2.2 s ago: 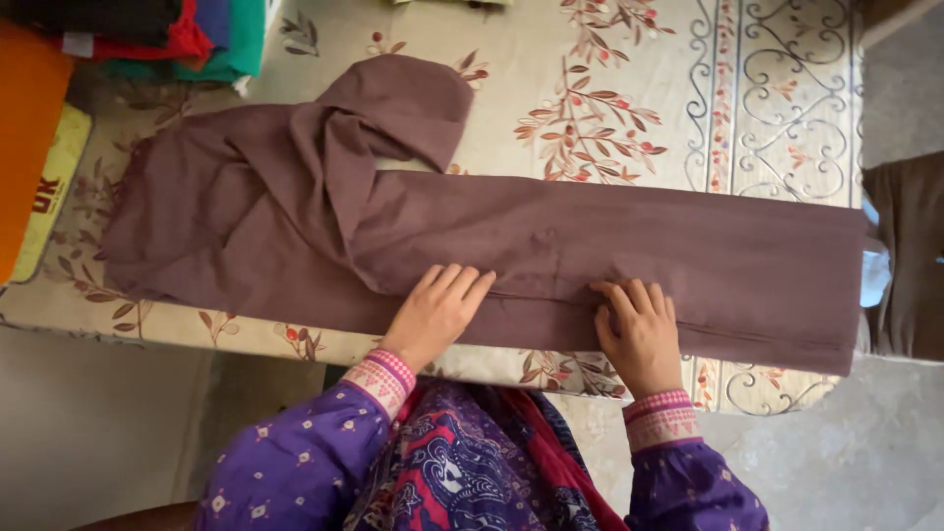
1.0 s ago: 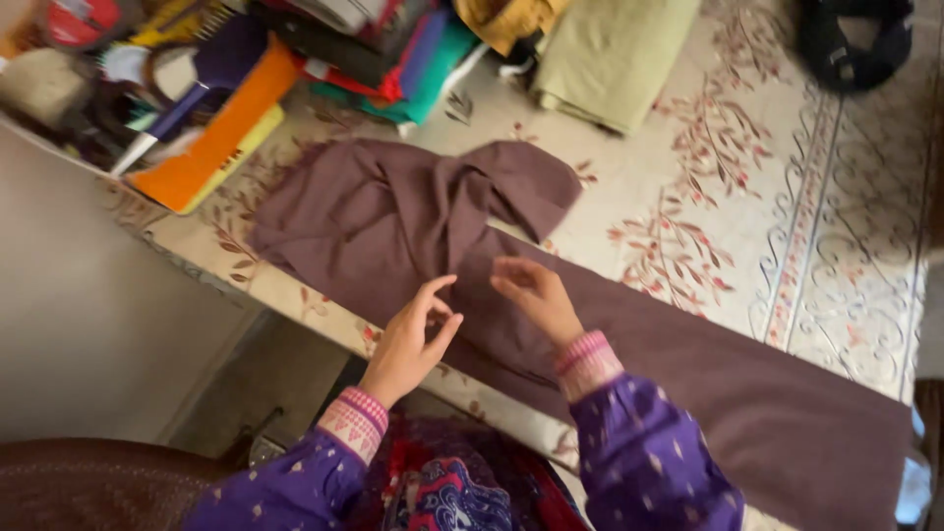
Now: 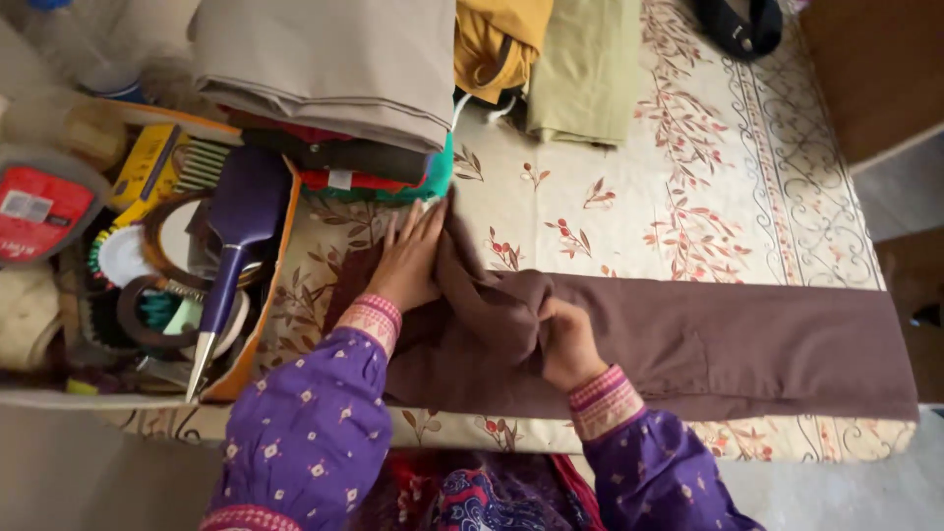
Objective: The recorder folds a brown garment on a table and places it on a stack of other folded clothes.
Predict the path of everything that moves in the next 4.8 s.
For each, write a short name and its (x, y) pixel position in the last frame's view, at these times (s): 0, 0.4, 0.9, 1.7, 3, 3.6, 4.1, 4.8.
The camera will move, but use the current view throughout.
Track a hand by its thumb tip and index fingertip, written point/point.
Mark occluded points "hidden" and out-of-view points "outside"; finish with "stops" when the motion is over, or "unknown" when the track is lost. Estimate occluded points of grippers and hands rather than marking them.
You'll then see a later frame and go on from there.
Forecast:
brown garment: (597, 336) (569, 332) (552, 331) (537, 331) (620, 378) (619, 373) (634, 371) (647, 377)
left hand: (440, 278)/(437, 201) (375, 315)/(404, 289) (405, 315)/(397, 306) (438, 348)/(432, 316) (589, 379)/(585, 354) (604, 421)/(632, 410) (614, 344)/(625, 322) (604, 339)/(617, 327)
right hand: (539, 312)/(512, 301) (496, 377)/(495, 387) (486, 311)/(470, 339) (572, 300)/(552, 277) (743, 417)/(734, 420) (743, 409)/(750, 404) (774, 436)/(782, 406) (767, 433)/(769, 375)

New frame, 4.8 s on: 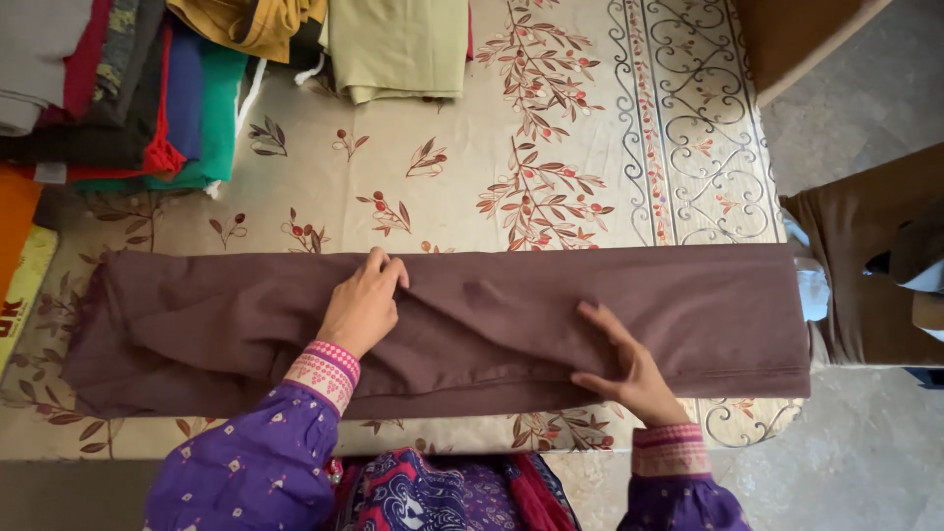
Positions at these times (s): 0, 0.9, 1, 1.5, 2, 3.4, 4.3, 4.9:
brown garment: (443, 332) (434, 331) (435, 330) (450, 325) (428, 314) (373, 319) (404, 329) (387, 356)
left hand: (388, 296)/(399, 279) (396, 259)/(396, 249) (397, 265)/(399, 245) (284, 297)/(301, 277) (186, 303)/(181, 301) (181, 264)/(165, 262) (279, 335)/(290, 300) (479, 335)/(485, 295)
right hand: (576, 377)/(576, 311) (590, 352)/(600, 288) (595, 351)/(604, 284) (497, 330)/(488, 297) (314, 383)/(271, 358) (240, 415)/(237, 399) (406, 368)/(410, 329) (528, 342)/(539, 294)

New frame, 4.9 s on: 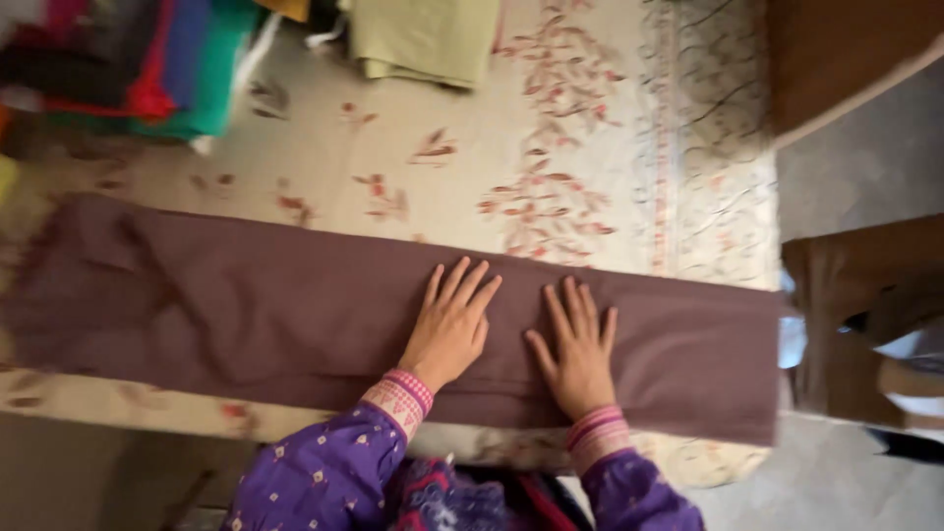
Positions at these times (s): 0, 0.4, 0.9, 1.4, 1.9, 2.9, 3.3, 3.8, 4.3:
brown garment: (391, 322) (391, 322) (391, 322) (391, 322) (421, 303) (449, 294) (507, 298) (574, 306) (526, 305)
left hand: (483, 316)/(496, 277) (568, 340)/(597, 309) (612, 351)/(620, 308) (712, 355)/(692, 300) (745, 363)/(732, 312) (744, 360)/(731, 309) (746, 357)/(734, 308) (772, 338)/(712, 282) (703, 330)/(636, 280)
right hand: (531, 331)/(550, 284) (590, 356)/(618, 312) (700, 375)/(747, 353) (728, 344)/(681, 344) (684, 343)/(653, 343) (686, 358)/(662, 390) (728, 358)/(706, 343) (766, 361)/(762, 349) (761, 347)/(742, 313)

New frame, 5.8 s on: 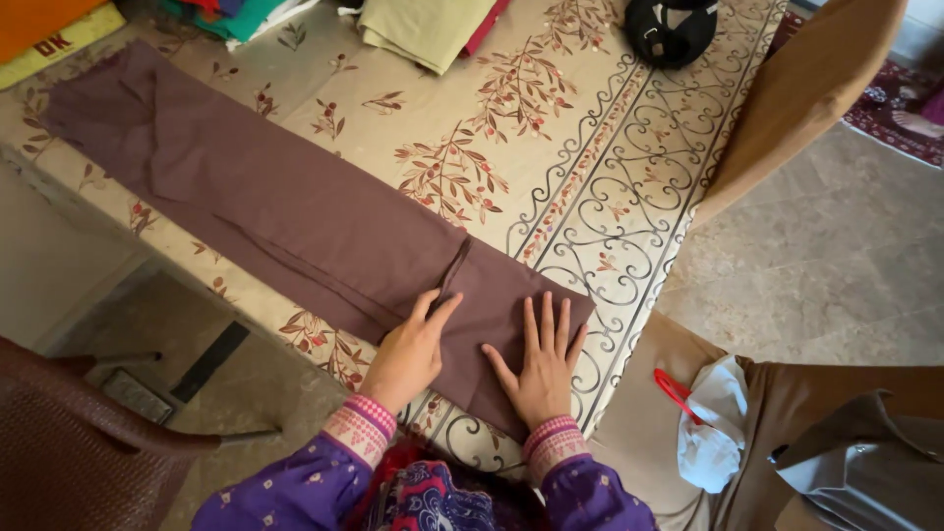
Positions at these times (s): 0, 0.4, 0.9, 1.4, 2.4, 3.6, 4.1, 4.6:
brown garment: (310, 221) (309, 215) (309, 215) (309, 215) (252, 223) (244, 193) (244, 193) (283, 233)
left hand: (431, 346)/(455, 296) (432, 347)/(444, 294) (514, 328)/(515, 283) (516, 324)/(516, 270) (418, 254)/(451, 256) (402, 273)/(400, 225) (428, 288)/(414, 237) (473, 304)/(479, 273)
right hand: (485, 348)/(532, 298) (492, 347)/(547, 305) (525, 326)/(541, 288) (544, 338)/(558, 309) (445, 292)/(456, 268) (424, 289)/(464, 250) (449, 307)/(469, 280) (462, 292)/(485, 252)

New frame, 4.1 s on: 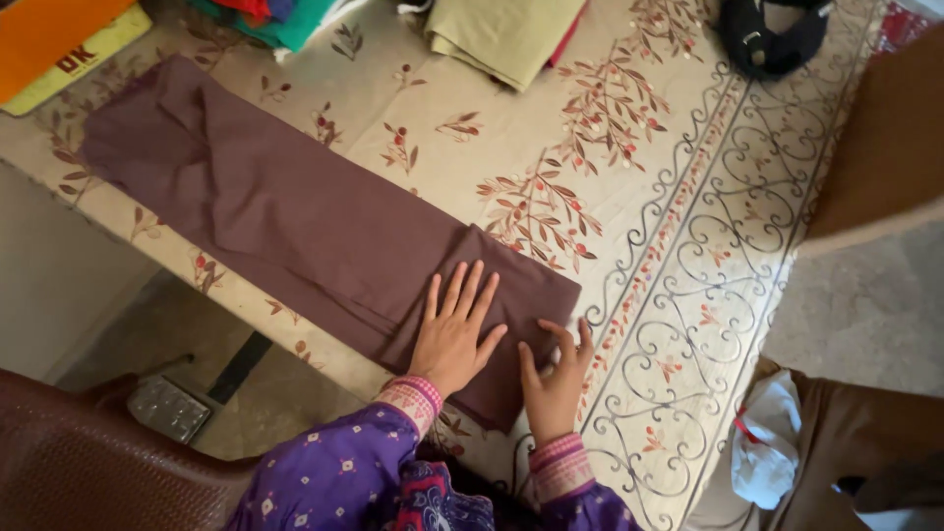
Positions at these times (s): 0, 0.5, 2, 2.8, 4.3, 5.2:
brown garment: (325, 229) (371, 278) (372, 272) (361, 271) (410, 301) (403, 302)
left hand: (504, 327)/(492, 271) (543, 338)/(545, 302) (468, 293)/(466, 273) (489, 315)/(486, 265) (431, 270)/(458, 293) (452, 317)/(441, 262)
right hand: (523, 345)/(547, 319) (561, 350)/(585, 305) (491, 340)/(512, 293) (494, 327)/(516, 286) (452, 336)/(463, 305) (472, 345)/(541, 304)

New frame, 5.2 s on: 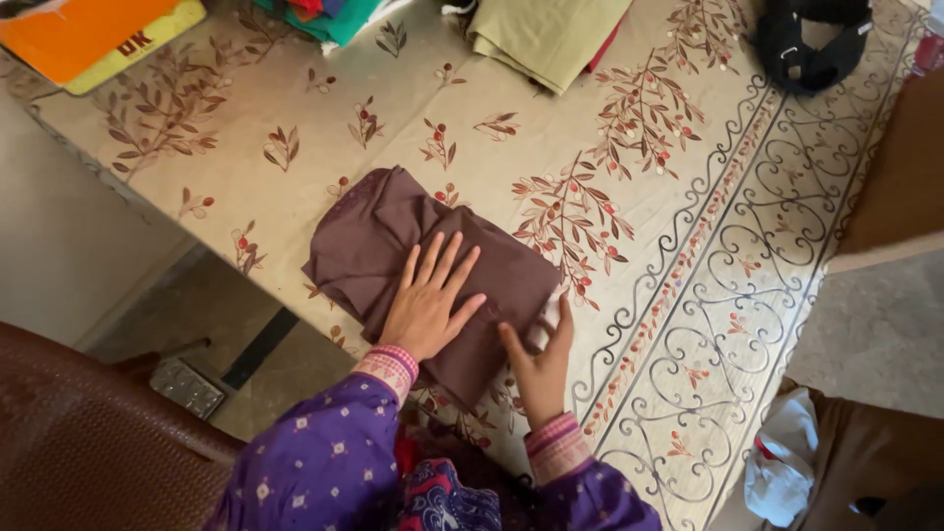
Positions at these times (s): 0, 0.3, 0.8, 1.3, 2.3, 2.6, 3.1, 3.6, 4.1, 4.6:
brown garment: (435, 280) (434, 282) (471, 314) (494, 297) (471, 282) (471, 282) (460, 278) (350, 258) (377, 164) (469, 43)
left hand: (481, 297)/(474, 243) (479, 297)/(474, 247) (481, 301)/(485, 271) (462, 237)/(472, 240) (516, 308)/(510, 249) (516, 304)/(508, 247) (410, 264)/(381, 232) (294, 251)/(311, 230) (326, 162)/(353, 144) (424, 29)/(431, 18)
right hand: (499, 326)/(568, 290) (552, 308)/(527, 308) (541, 310)/(522, 291) (490, 330)/(519, 277) (522, 275)/(535, 234) (523, 276)/(534, 237) (473, 327)/(507, 298) (393, 272)/(427, 227) (429, 188)/(452, 150) (498, 99)/(538, 75)

